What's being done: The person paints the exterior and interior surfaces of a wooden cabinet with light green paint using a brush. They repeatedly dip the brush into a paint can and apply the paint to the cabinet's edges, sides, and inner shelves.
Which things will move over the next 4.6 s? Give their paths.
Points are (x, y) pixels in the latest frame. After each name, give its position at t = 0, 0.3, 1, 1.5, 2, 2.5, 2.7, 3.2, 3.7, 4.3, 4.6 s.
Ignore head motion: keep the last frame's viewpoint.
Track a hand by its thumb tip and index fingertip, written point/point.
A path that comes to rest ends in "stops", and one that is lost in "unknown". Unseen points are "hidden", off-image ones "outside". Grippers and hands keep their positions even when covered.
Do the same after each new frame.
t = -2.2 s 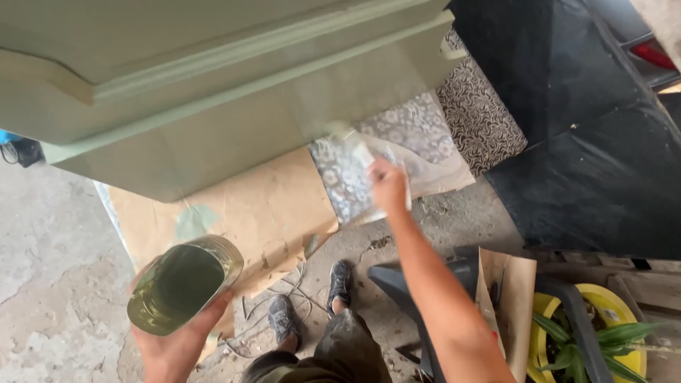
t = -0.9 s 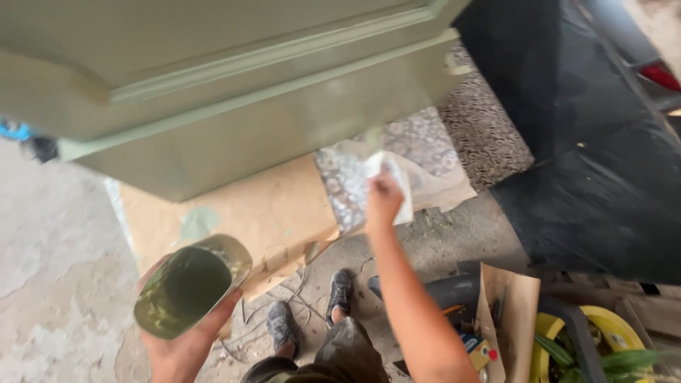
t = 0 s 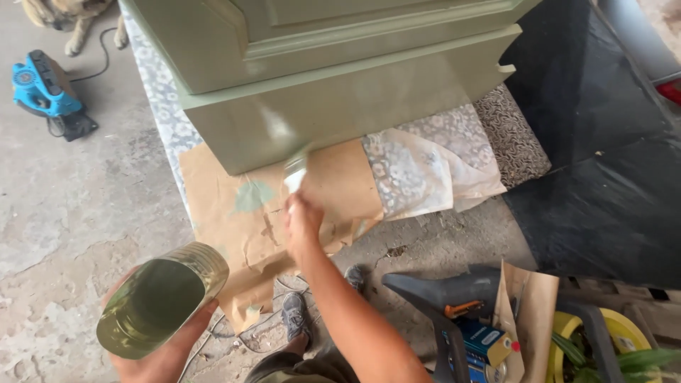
white-handled paintbrush: (294, 181) (386, 157) (316, 170) (344, 162) (347, 176) (272, 205) (325, 211) (263, 272) (253, 273) (346, 237) (293, 199)
cut plastic paint container: (162, 301) (163, 299) (145, 318) (155, 321) (161, 303) (180, 286) (214, 264) (250, 257) (250, 256) (233, 262) (202, 292)
left hand: (211, 305)/(139, 270) (210, 309)/(138, 267) (197, 322)/(123, 285) (203, 326)/(124, 289) (207, 313)/(135, 275) (214, 307)/(168, 265) (231, 290)/(185, 249) (250, 287)/(207, 244) (256, 280)/(211, 245) (245, 282)/(202, 254) (222, 311)/(167, 285)
right hand: (299, 192)/(297, 194) (381, 168)/(381, 162) (318, 189)/(316, 194) (342, 175)/(337, 182) (333, 205)/(331, 207) (283, 240)/(283, 213) (342, 243)/(340, 215) (341, 281)/(283, 264) (300, 274)/(271, 259) (365, 259)/(363, 238) (307, 217)/(302, 210)

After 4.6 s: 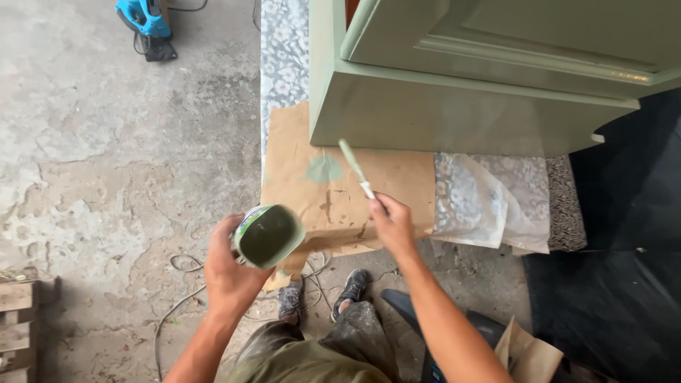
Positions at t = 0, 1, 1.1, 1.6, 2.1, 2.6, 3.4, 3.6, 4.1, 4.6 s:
white-handled paintbrush: (364, 183) (348, 165) (369, 169) (364, 169) (340, 170) (376, 163) (431, 187) (531, 167) (551, 172) (560, 180)
cut plastic paint container: (267, 235) (248, 250) (245, 252) (247, 249) (243, 249) (238, 242) (308, 229) (322, 227) (357, 216) (368, 216)
left hand: (279, 259)/(241, 218) (260, 271)/(218, 230) (258, 271)/(215, 232) (261, 270)/(218, 229) (255, 268)/(212, 229) (262, 262)/(217, 219) (327, 245)/(290, 202) (340, 248)/(306, 202) (385, 236)/(342, 193) (395, 238)/(346, 194)
right hand: (372, 204)/(367, 196) (356, 188)/(352, 184) (374, 190)/(367, 186) (373, 188)/(371, 189) (355, 189)/(350, 184) (387, 185)/(383, 186) (434, 206)/(436, 193) (508, 178)/(511, 175) (528, 183)/(516, 185) (533, 193)/(533, 191)

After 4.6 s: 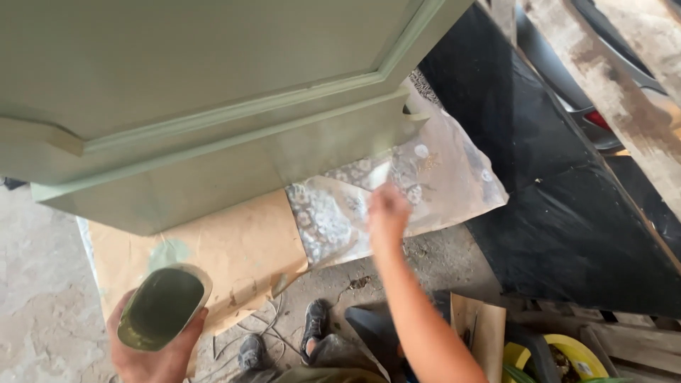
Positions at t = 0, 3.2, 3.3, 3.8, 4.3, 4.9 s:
white-handled paintbrush: (380, 173) (411, 140) (423, 112) (433, 107) (439, 121) (417, 168)
cut plastic paint container: (164, 307) (224, 275) (225, 276) (227, 279) (249, 276) (239, 307)
left hand: (203, 316)/(133, 294) (262, 283)/(205, 255) (262, 284)/(201, 255) (273, 285)/(212, 260) (281, 284)/(216, 254) (261, 326)/(208, 296)
right hand: (362, 195)/(364, 192) (426, 148)/(432, 154) (436, 123)/(440, 127) (451, 121)/(459, 129) (455, 128)/(453, 130) (418, 193)/(414, 195)

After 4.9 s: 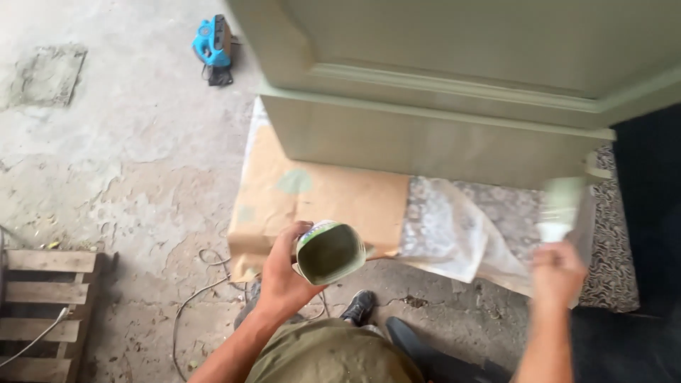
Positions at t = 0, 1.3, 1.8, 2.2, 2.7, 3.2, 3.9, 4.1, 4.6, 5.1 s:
white-handled paintbrush: (555, 226) (333, 195) (296, 174) (303, 158) (348, 166) (466, 209) (436, 180) (295, 165) (333, 157) (325, 163)
cut plastic paint container: (329, 252) (164, 235) (170, 237) (171, 237) (177, 234) (181, 228) (187, 224) (171, 227) (145, 225) (165, 226)
left hand: (338, 278)/(311, 229) (168, 257)/(157, 207) (175, 263)/(160, 209) (172, 261)/(161, 210) (174, 253)/(169, 206) (186, 249)/(175, 198) (191, 248)/(184, 197) (178, 250)/(169, 198) (158, 251)/(145, 197) (173, 250)/(166, 196)
right hand: (541, 252)/(535, 251) (321, 214)/(336, 202) (300, 196)/(312, 179) (307, 182)/(322, 164) (340, 190)/(355, 172) (453, 224)/(474, 214) (410, 195)/(408, 191) (290, 185)/(284, 187) (324, 175)/(317, 170) (317, 184)/(309, 186)

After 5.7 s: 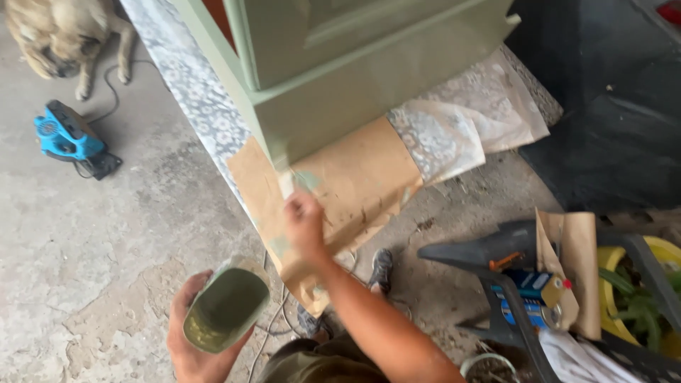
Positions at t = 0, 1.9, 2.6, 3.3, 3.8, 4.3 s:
white-handled paintbrush: (286, 183) (353, 168) (429, 123) (518, 61) (507, 68) (480, 77)
cut plastic paint container: (227, 306) (256, 269) (323, 225) (293, 222) hidden hidden
left hand: (255, 320)/(205, 278) (232, 258)/(237, 248) (330, 222)/(304, 196) (276, 201)/(283, 212) unknown
right hand: (297, 201)/(293, 185) (362, 183)/(355, 191) (419, 141)/(414, 148) (508, 73)/(506, 67) (497, 84)/(495, 77) (479, 89)/(473, 92)

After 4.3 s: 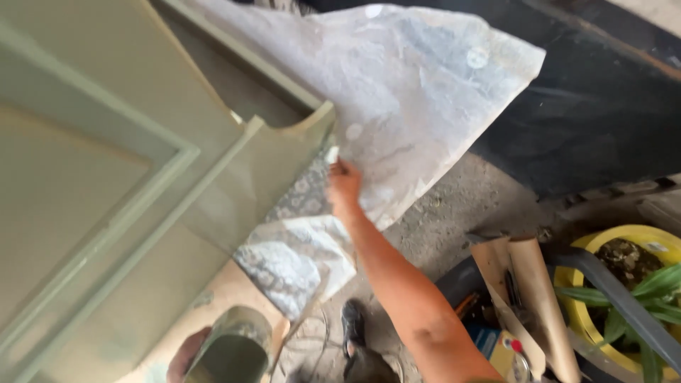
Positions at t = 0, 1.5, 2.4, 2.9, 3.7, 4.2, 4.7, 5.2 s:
white-handled paintbrush: (332, 154) (262, 241) (401, 132) (340, 70) (326, 95) (358, 47) (366, 44) (372, 98)
cut plastic paint container: hidden (200, 378) (249, 329) (282, 277) (336, 211) (338, 191) (346, 166) (366, 158)
right hand: (333, 169)/(332, 170) (279, 258)/(281, 268) (437, 171)/(412, 139) (351, 49)/(355, 59) (332, 75)/(335, 80) (352, 41)/(356, 44) (379, 45)/(384, 43) (391, 96)/(386, 101)

